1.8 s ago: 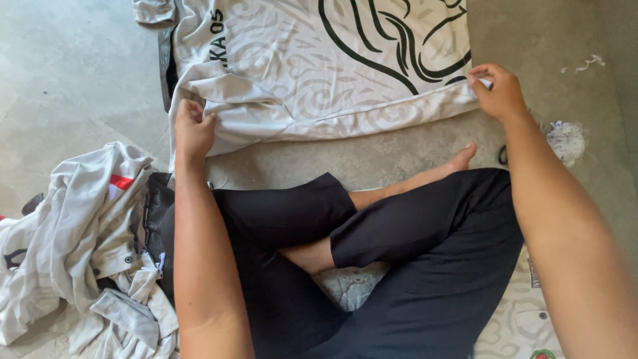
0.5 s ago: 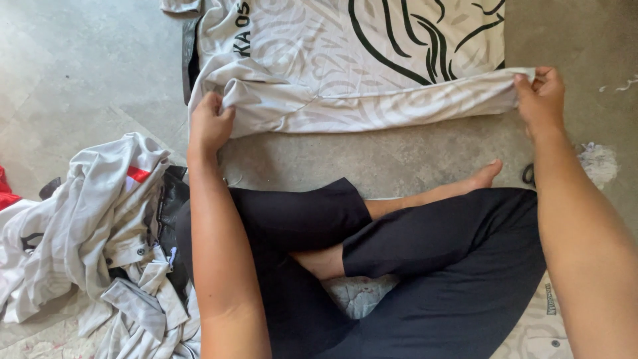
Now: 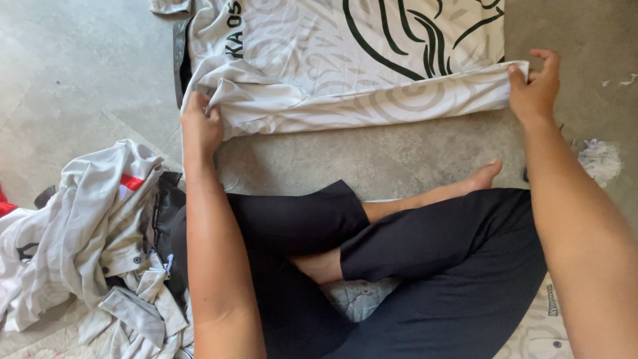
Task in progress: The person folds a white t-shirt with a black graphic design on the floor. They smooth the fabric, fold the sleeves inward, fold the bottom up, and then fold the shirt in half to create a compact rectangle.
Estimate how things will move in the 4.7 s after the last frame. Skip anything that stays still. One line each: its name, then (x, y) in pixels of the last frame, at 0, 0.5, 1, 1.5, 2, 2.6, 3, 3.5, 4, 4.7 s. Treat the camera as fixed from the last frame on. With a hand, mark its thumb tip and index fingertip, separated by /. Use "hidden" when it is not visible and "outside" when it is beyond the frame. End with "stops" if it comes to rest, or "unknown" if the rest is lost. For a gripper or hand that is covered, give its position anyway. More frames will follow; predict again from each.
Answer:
white long-sleeved shirt with black graphic: (344, 48) (343, 48) (347, 65) (348, 67) (346, 63) (347, 61) (350, 60) stops
left hand: (212, 107)/(210, 107) (230, 130)/(222, 127) (239, 155)/(221, 137) (268, 111)/(275, 94) (236, 87)/(238, 76) (242, 78)/(240, 65) (308, 105)/(309, 92) (328, 147)/(326, 125) (319, 138)/(305, 134) (312, 158)/(301, 137)
right hand: (515, 67)/(530, 55) (502, 84)/(507, 81) (503, 114)/(508, 86) (498, 99)/(502, 96) (506, 95)/(503, 93) (512, 84)/(513, 87) (496, 82)/(503, 88) (498, 115)/(500, 126) (501, 119)/(515, 124) (503, 133)/(513, 129)

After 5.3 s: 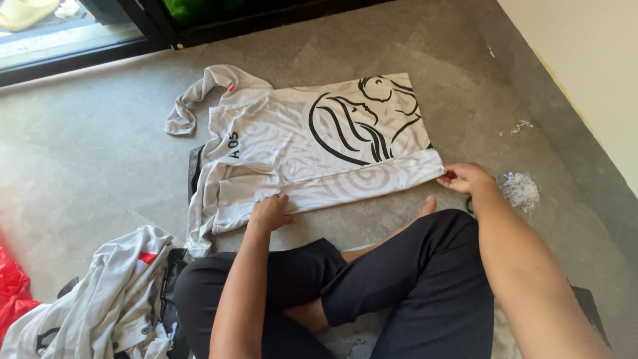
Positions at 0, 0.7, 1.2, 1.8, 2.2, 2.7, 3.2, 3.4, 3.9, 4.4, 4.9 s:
left hand: (297, 221)/(284, 205) (299, 222)/(286, 204) (298, 222)/(285, 205) (290, 221)/(281, 208) (212, 234)/(194, 223) (212, 229)/(214, 226) (221, 204)/(213, 190) (259, 192)/(257, 175) (277, 173)/(273, 169) (291, 196)/(282, 193) (269, 207)/(256, 207)
right hand: (442, 164)/(442, 168) (445, 183)/(448, 183) (444, 160)/(449, 157) (414, 166)/(412, 157) (417, 168)/(422, 162) (416, 169)/(422, 163) (429, 165)/(428, 161) (430, 166)/(432, 159) (433, 162)/(430, 156) (405, 167)/(409, 170) (450, 174)/(466, 179)

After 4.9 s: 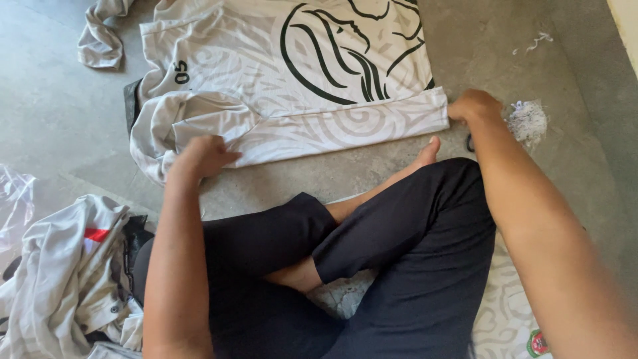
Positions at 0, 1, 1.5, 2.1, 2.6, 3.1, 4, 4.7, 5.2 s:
white long-sleeved shirt with black graphic: (286, 75) (274, 86) (280, 80) (281, 80) (279, 79) (282, 79) (279, 79) (283, 78) (285, 78)
left hand: (238, 158)/(222, 158) (239, 125)/(252, 119) (216, 143)/(189, 107) (212, 151)/(202, 138) (216, 147)/(208, 140) (222, 150)/(222, 146) (200, 139)/(205, 141) (249, 140)/(247, 130) (259, 158)/(260, 130)
right hand: (448, 107)/(465, 111) (314, 106)/(315, 113) (330, 113)/(321, 98) (368, 128)/(368, 95) (398, 74)/(391, 76) (388, 122)/(413, 116) (407, 78)/(411, 72) (410, 112)/(413, 102) (414, 97)/(417, 94)

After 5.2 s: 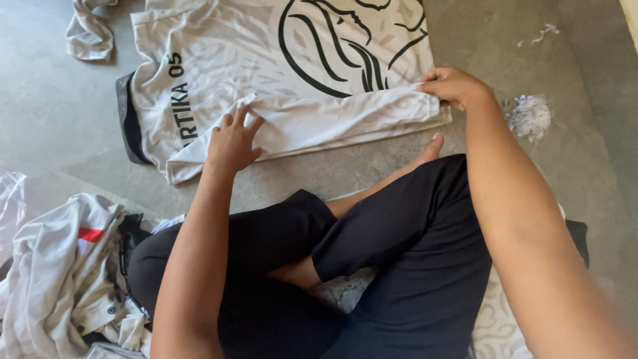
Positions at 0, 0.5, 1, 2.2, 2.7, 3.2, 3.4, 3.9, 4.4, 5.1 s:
left hand: (259, 153)/(260, 124) (232, 137)/(220, 112) (182, 178)/(162, 163) (188, 159)/(171, 147) (196, 161)/(195, 161) (243, 123)/(234, 107) (264, 97)/(254, 78) (269, 88)/(266, 93) (315, 153)/(317, 140) (322, 150)/(315, 146)
right hand: (418, 90)/(421, 87) (418, 94)/(425, 84) (381, 88)/(389, 84) (361, 129)/(369, 122) (355, 145)/(355, 140) (415, 100)/(410, 85) (427, 103)/(420, 80) (434, 92)/(424, 82) (429, 114)/(444, 114) (434, 94)/(437, 89)

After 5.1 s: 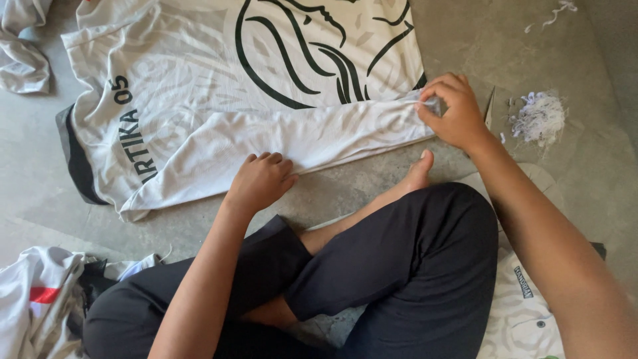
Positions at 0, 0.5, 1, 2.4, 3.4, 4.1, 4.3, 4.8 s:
white long-sleeved shirt with black graphic: (247, 85) (246, 83) (245, 84) (246, 91) (237, 86) (227, 84) (233, 78) (229, 83)
left hand: (294, 179)/(286, 173) (294, 176)/(284, 172) (293, 175)/(285, 169) (267, 145)/(248, 113) (253, 138)/(233, 109) (145, 207)/(132, 199) (142, 206)/(135, 195) (147, 209)/(132, 191)
right hand: (418, 107)/(422, 101) (414, 101)/(423, 78) (428, 104)/(438, 96) (383, 128)/(376, 97) (377, 103)/(363, 69) (330, 162)/(321, 117) (339, 158)/(339, 113) (339, 162)/(346, 115)

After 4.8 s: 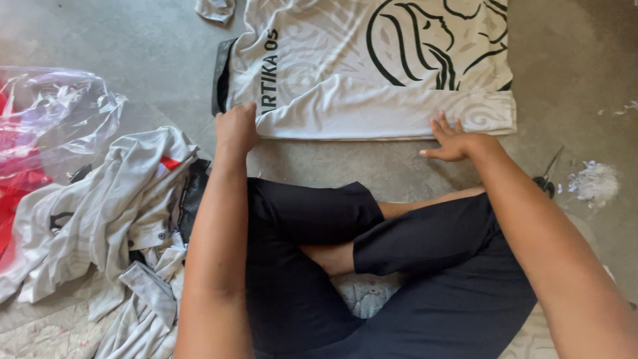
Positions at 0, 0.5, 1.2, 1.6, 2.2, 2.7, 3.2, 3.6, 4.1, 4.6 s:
white long-sleeved shirt with black graphic: (367, 62) (366, 61) (365, 62) (367, 59) (367, 67) (358, 89) (357, 94) (362, 92) (359, 82) (384, 67)
left hand: (254, 135)/(251, 117) (291, 152)/(294, 137) (272, 148)/(273, 133) (270, 137)/(273, 130) (269, 139)/(272, 140) (266, 167)/(266, 156) (265, 167)/(262, 158) (293, 150)/(286, 143) (450, 72)/(451, 65) (479, 43)/(497, 43)
right hand: (421, 155)/(435, 123) (402, 131)/(410, 137) (500, 115)/(539, 112) (494, 114)/(519, 120) (496, 120)/(508, 124) (493, 139)/(499, 139) (490, 134)/(494, 134) (492, 118)/(496, 135) (496, 106)/(507, 121) (505, 110)/(516, 122)

